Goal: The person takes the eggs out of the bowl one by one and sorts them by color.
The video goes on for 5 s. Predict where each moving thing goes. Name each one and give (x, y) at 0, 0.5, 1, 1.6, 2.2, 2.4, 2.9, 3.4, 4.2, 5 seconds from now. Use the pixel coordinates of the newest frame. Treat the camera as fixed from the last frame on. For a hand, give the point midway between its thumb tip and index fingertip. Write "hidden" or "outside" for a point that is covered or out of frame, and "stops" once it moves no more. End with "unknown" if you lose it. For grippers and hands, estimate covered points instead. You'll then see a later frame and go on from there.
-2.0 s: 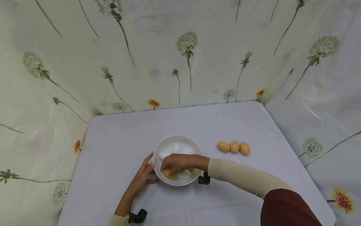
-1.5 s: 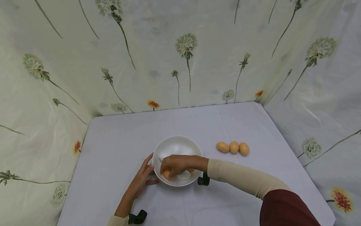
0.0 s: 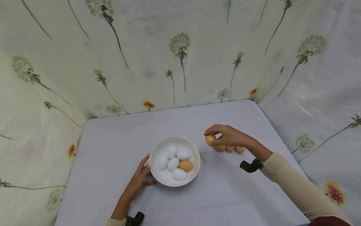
brown egg: (210, 139) (238, 137) (249, 142) (249, 146) stops
right hand: (213, 139) (240, 135) (250, 139) (250, 143) (249, 145) (249, 145) (250, 139) (224, 134) (193, 152) (190, 163)

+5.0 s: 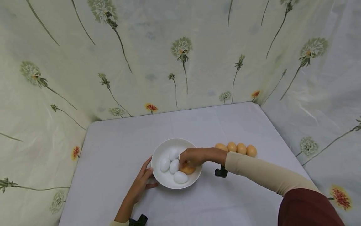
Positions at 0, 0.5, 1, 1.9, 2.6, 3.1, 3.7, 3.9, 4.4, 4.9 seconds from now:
brown egg: (188, 169) (187, 170) (187, 171) (192, 159) (227, 142) (256, 142) (263, 148) (263, 149) (262, 151) (262, 152)
right hand: (192, 165) (191, 168) (192, 172) (197, 159) (231, 141) (258, 140) (265, 144) (265, 146) (264, 148) (263, 149)

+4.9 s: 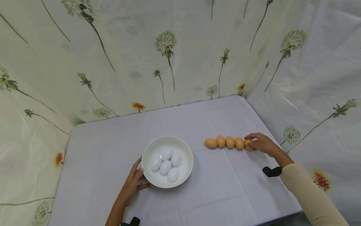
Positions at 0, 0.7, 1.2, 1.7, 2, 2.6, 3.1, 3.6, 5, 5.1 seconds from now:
white egg: (156, 164) (156, 164) (156, 164) (156, 164) (156, 164) (156, 164) (156, 164) (153, 168) (172, 154) (176, 152)
right hand: (250, 141) (252, 134) (227, 129) (193, 138) (179, 145) (164, 155) (161, 159) (159, 168) (175, 154) (179, 151)

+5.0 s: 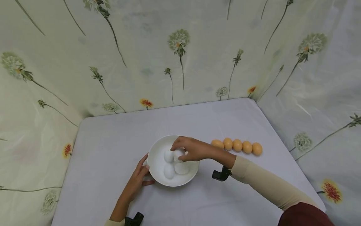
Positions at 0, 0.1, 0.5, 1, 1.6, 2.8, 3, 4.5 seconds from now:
white egg: (179, 154) (183, 152) (209, 145) (225, 155) (226, 161) (225, 161) (225, 161) hidden
right hand: (183, 154) (187, 151) (211, 146) (226, 155) (229, 160) (228, 160) (228, 160) (196, 155)

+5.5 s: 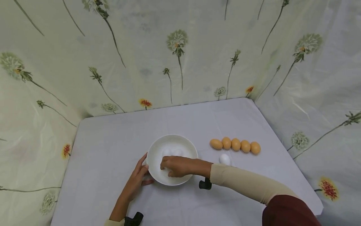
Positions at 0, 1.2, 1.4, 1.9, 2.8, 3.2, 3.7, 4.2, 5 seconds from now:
white egg: (168, 171) (166, 172) (170, 168) (186, 156) (234, 149) (234, 155) (234, 158) (232, 160) (233, 161)
right hand: (173, 170) (172, 172) (175, 169) (191, 156) (237, 150) (237, 155) (237, 157) stops

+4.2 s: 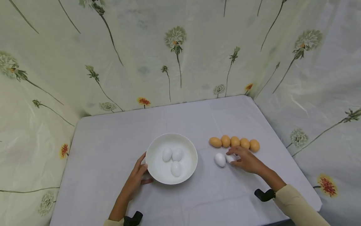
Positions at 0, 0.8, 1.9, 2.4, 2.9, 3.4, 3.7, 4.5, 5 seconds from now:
white egg: (178, 154) (178, 154) (178, 154) (178, 154) (176, 156) (174, 158) (174, 158) (200, 142) (236, 141)
right hand: (234, 158) (237, 157) (210, 144) (189, 152) (181, 154) (179, 157) (180, 158) (204, 142) (238, 141)

